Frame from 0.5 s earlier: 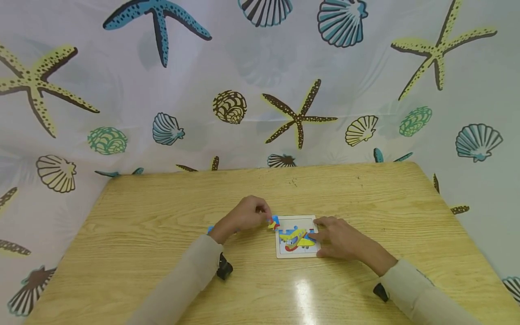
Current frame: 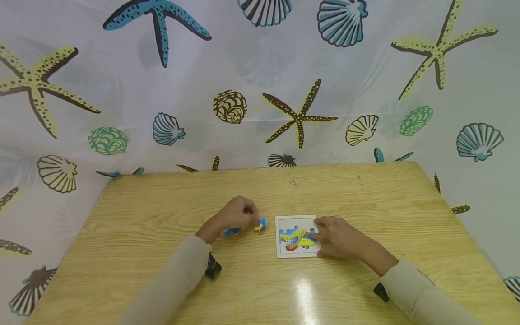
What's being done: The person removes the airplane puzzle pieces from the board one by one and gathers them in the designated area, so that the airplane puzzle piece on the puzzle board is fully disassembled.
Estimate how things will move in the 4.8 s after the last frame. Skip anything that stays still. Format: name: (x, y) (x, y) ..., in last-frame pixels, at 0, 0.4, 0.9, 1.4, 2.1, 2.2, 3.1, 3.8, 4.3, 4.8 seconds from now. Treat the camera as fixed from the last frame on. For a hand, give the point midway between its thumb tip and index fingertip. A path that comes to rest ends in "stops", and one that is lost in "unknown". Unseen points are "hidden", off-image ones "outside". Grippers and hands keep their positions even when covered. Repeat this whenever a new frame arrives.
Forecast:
blue, red and yellow airplane tail puzzle piece: (260, 226) (254, 228) (249, 229) stops
left hand: (243, 213) (238, 215) (235, 216) (235, 216) (235, 209) (236, 210) (265, 222) (271, 230) stops

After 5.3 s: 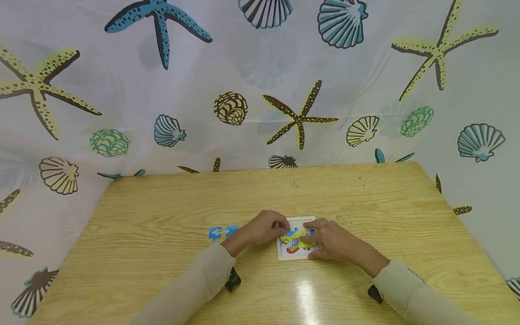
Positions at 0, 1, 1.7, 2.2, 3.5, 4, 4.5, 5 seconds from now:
blue and yellow airplane wing puzzle piece: (288, 237) (285, 238) (268, 237) (254, 236) (220, 244) (214, 247) (214, 249) (213, 251)
left hand: (272, 224) (267, 223) (252, 223) (239, 223) (209, 228) (205, 231) stops

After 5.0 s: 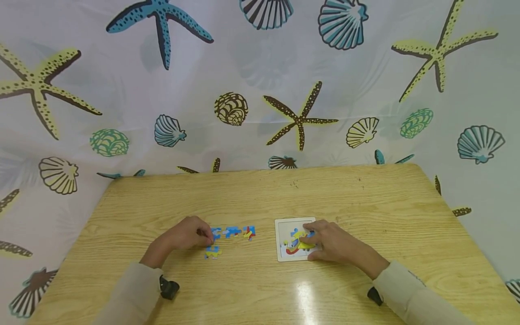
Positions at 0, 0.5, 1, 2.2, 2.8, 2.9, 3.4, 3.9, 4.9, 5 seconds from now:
left hand: (204, 234) (208, 226) (223, 221) (258, 221) (273, 225) (274, 225) (279, 229) (280, 231) (282, 222) (282, 222)

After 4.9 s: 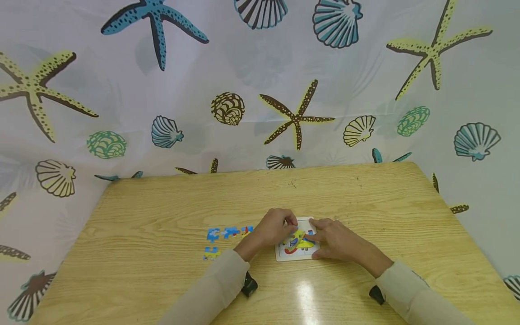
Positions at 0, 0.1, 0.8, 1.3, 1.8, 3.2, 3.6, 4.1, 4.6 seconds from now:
yellow and blue airplane body puzzle piece: (296, 237) (296, 238) (292, 237) (275, 239) (258, 239) (229, 249) stops
left hand: (280, 221) (280, 222) (276, 221) (259, 222) (243, 223) (220, 232) (219, 231) (221, 224) (233, 220)

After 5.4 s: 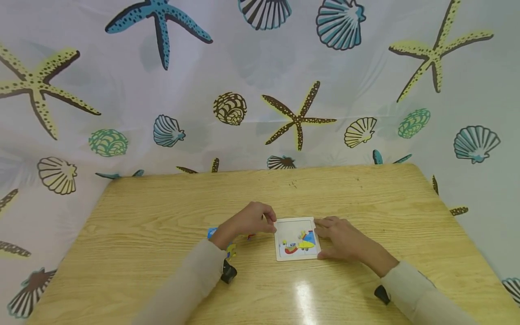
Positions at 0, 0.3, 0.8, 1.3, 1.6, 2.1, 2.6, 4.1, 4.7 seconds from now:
left hand: (261, 220) (268, 221) (281, 225) (286, 230) (287, 232) (287, 231) (288, 227) stops

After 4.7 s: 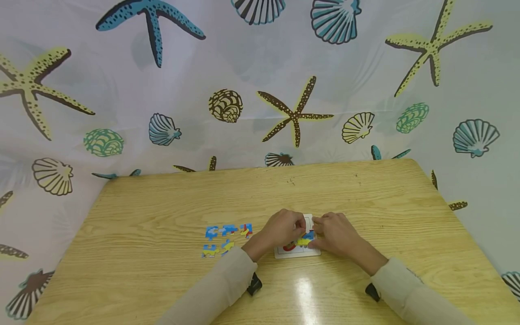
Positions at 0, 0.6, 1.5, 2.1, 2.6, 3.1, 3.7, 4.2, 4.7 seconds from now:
mostly blue puzzle piece: (308, 234) (301, 230) (263, 233) (251, 240) (248, 245) stops
left hand: (287, 224) (279, 219) (245, 222) (235, 228) (232, 233) (231, 233) (230, 229) (236, 227) (251, 227)

